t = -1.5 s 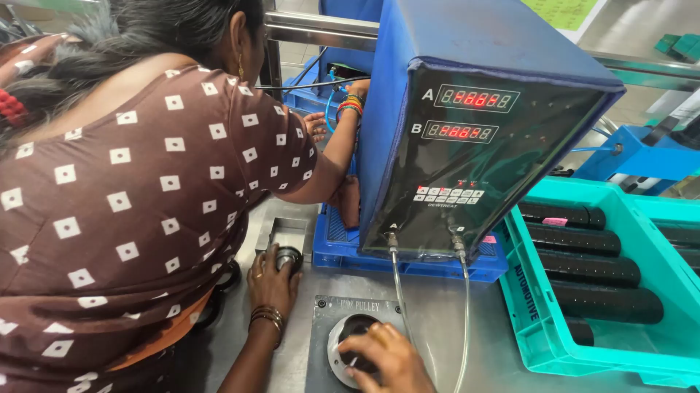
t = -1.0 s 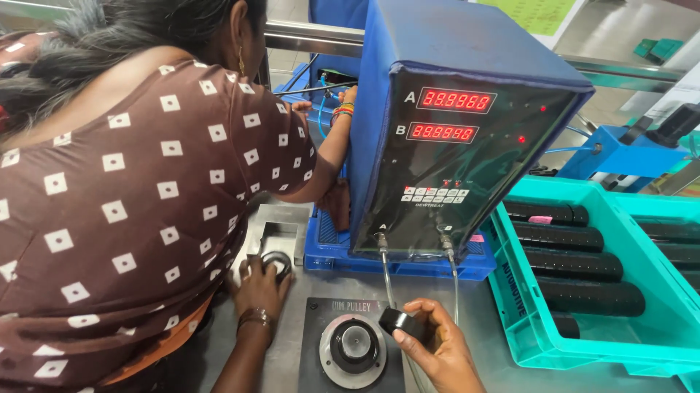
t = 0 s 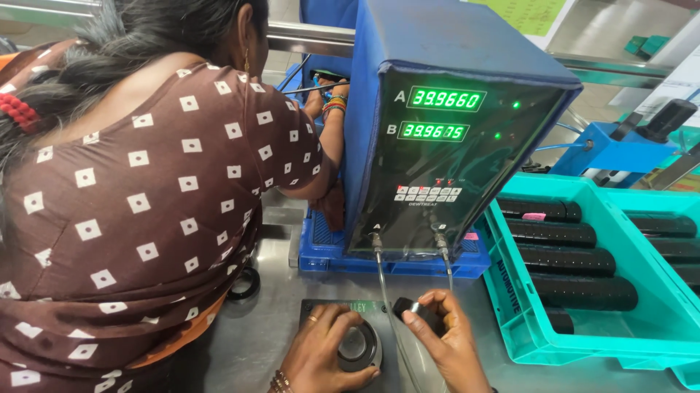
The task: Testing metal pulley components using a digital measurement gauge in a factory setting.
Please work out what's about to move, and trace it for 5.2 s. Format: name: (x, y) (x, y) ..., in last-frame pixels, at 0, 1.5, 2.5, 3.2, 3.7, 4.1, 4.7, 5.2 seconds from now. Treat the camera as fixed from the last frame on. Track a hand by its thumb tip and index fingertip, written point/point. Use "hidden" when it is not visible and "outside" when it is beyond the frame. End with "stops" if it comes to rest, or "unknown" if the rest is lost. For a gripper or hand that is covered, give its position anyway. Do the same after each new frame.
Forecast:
black metal pulley: (353, 344) (275, 262) (189, 280) stops
black metal pulley: (418, 317) (335, 346) (345, 348) (354, 336) (278, 293) (275, 272) (272, 273) (247, 292)
black metal pulley: hidden hidden (580, 289) (457, 306) (349, 338) (346, 332) (346, 343) (346, 343)
black metal pulley: hidden hidden (611, 290) (471, 316) (439, 324) (413, 331) (374, 340) (444, 316)
left hand: (373, 374)/(359, 317) (268, 287)/(269, 272) (368, 374)/(347, 318) (377, 357)/(360, 304) (296, 305)/(279, 291) (287, 288)/(278, 270) (291, 285)/(268, 283) (267, 300)/(241, 291)
right hand: (407, 317)/(420, 304) (525, 305)/(541, 304) (579, 278)/(597, 278) (466, 316)/(474, 302) (341, 375)/(328, 364) (339, 368)/(322, 357) (360, 360)/(358, 332) (474, 298)/(459, 288)

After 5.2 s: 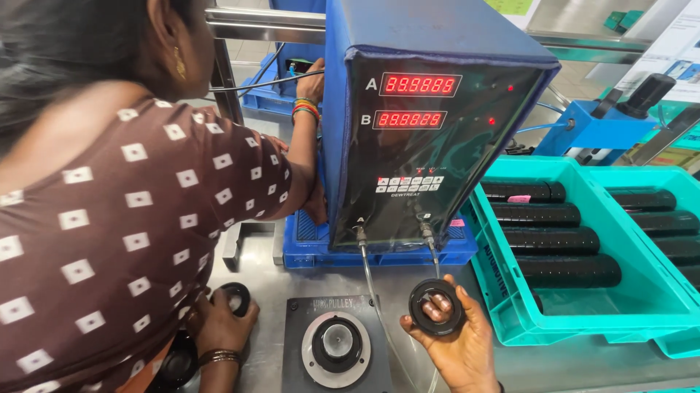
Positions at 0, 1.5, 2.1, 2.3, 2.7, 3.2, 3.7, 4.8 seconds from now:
black metal pulley: (232, 299) (197, 329) (197, 329) (197, 329) (197, 329) (197, 329) (197, 329) hidden
black metal pulley: (337, 343) (259, 288) (249, 262) (247, 283) (221, 299) (163, 268) stops
black metal pulley: (436, 307) (329, 347) (340, 349) (340, 349) (340, 349) (345, 341) (264, 286) (249, 283)
black metal pulley: hidden hidden hidden hidden hidden (522, 274) (340, 324) (339, 346)
black metal pulley: hidden hidden hidden hidden hidden (543, 271) hidden (381, 324)
left hand: (255, 305)/(227, 298) (281, 292)/(256, 292) (264, 280)/(257, 271) (269, 290)/(245, 279) (246, 299)/(222, 295) (368, 368)/(348, 316) (288, 290)/(256, 297) (262, 300)/(249, 289)
right hand: (464, 290)/(449, 280) (304, 377)/(308, 344) (526, 271)/(530, 274) (515, 276)/(517, 277) (524, 272)/(532, 271) (538, 276)/(553, 265) (331, 364)/(329, 349) (362, 342)/(365, 320)

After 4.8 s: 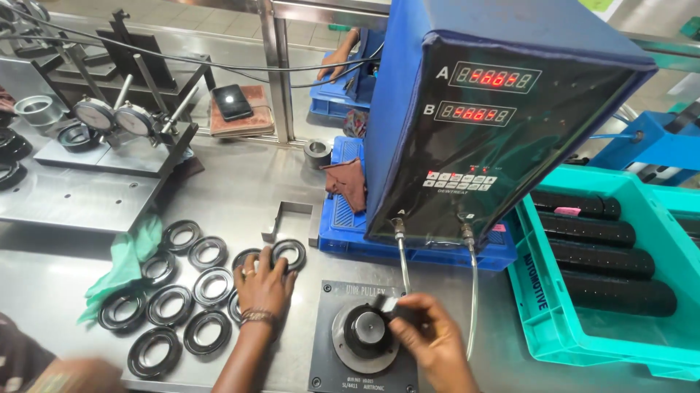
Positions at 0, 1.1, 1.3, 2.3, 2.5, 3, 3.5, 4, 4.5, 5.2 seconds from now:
black metal pulley: (288, 257) (229, 251) stops
black metal pulley: (367, 330) (372, 335) (373, 334) (291, 237) (293, 233) (242, 293) (218, 275) stops
black metal pulley: (408, 317) (493, 305) (475, 305) (366, 339) (366, 339) (366, 339) (370, 341) (371, 345) (340, 287) (293, 236)
black metal pulley: hidden hidden hidden hidden hidden hidden hidden hidden (607, 288) (376, 327)
black metal pulley: hidden hidden hidden hidden hidden hidden hidden hidden (619, 302) (492, 313)
left hand: (295, 275)/(284, 263) (385, 381)/(386, 312) (388, 370)/(382, 313) (303, 257)/(296, 245) (300, 251)/(293, 242) (253, 308)/(227, 299) (381, 369)/(367, 316) (367, 382)/(371, 318) (360, 314)/(327, 301) (299, 255)/(297, 244)
right hand: (390, 329)/(396, 309) (503, 304)/(517, 293) (483, 307)/(497, 293) (497, 276)/(513, 274) (592, 277)/(597, 278) (558, 292)/(555, 288) (570, 281)/(574, 286) (564, 299)/(571, 298) (636, 287)/(646, 285) (355, 365)/(367, 348)

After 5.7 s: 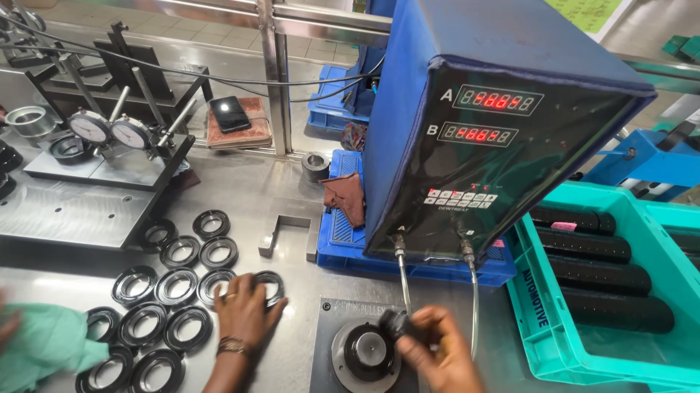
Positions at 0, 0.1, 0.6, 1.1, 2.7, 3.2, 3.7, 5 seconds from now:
black metal pulley: (266, 288) (255, 300) (223, 296) (223, 296) (223, 296) hidden hidden hidden
black metal pulley: (369, 349) (369, 349) (369, 349) (375, 342) (122, 299) stops
black metal pulley: (402, 330) (431, 322) (464, 324) (455, 332) (366, 355) (371, 360) (334, 287) (246, 287)
black metal pulley: hidden hidden hidden hidden hidden (607, 302) (420, 325) (371, 349)
black metal pulley: hidden hidden hidden hidden hidden (620, 309) (431, 334) (433, 319)
left hand: (286, 302)/(265, 294) (277, 314)/(248, 301) (340, 333)/(317, 289) (394, 372)/(375, 323) (323, 338)/(308, 307) outside/(384, 337) (357, 313)/(332, 275) (260, 307)/(236, 300)
right hand: (401, 345)/(415, 318) (427, 331)/(440, 308) (468, 315)/(479, 310) (449, 325)/(463, 321) (565, 336)/(562, 321) (633, 298)/(637, 288) (405, 355)/(418, 322) (428, 334)/(433, 317)

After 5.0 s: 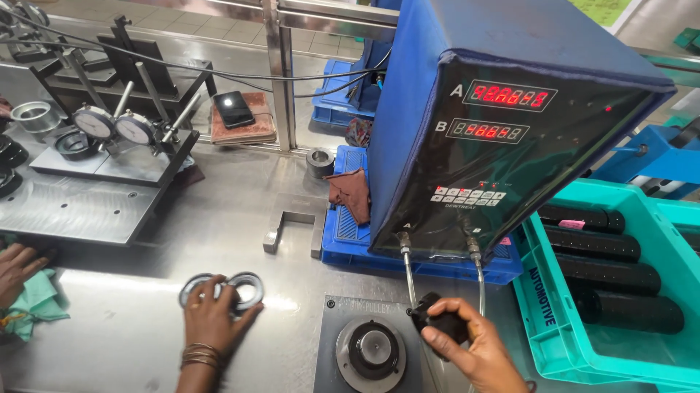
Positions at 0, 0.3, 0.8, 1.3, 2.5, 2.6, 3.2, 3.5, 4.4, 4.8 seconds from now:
black metal pulley: (243, 291) (153, 280) stops
black metal pulley: (373, 349) (373, 349) (368, 355) (312, 276) (193, 296) stops
black metal pulley: (433, 320) (440, 323) (448, 327) (387, 329) (368, 351) (368, 352) (370, 351) (311, 272) (287, 262) (286, 249)
black metal pulley: (450, 327) (458, 326) (466, 330) (402, 340) (448, 313) (448, 314) (460, 317) (372, 344) (368, 351) (368, 351)
left hand: (259, 310)/(235, 303) (297, 313)/(279, 284) outside/(380, 331) (334, 286)/(307, 266) (333, 338)/(329, 326) (387, 379)/(366, 320) (391, 386)/(382, 328) (337, 288)/(311, 266) (301, 279)/(295, 264) (296, 269)/(286, 260)
right hand: (428, 335)/(433, 318) (440, 327)/(443, 312) (450, 331)/(453, 314) (383, 349)/(390, 331) (446, 307)/(458, 302) (447, 308)/(458, 303) (463, 311)/(471, 302) (355, 350)/(374, 338) (526, 280)/(530, 267) (583, 313)/(590, 312)

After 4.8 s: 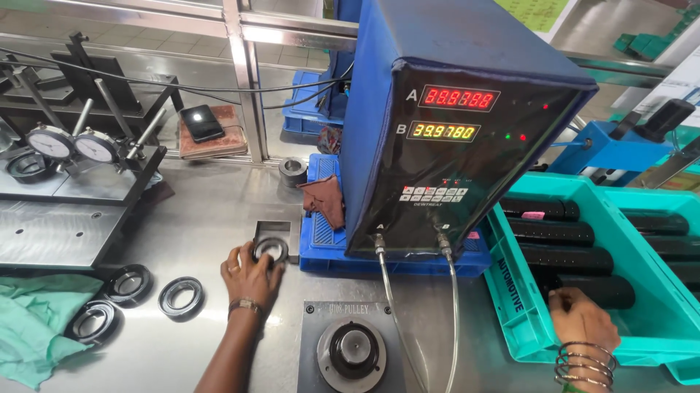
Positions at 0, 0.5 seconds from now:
black metal pulley: (270, 252) (192, 285)
left hand: (281, 271)/(271, 263) (217, 288)/(196, 283)

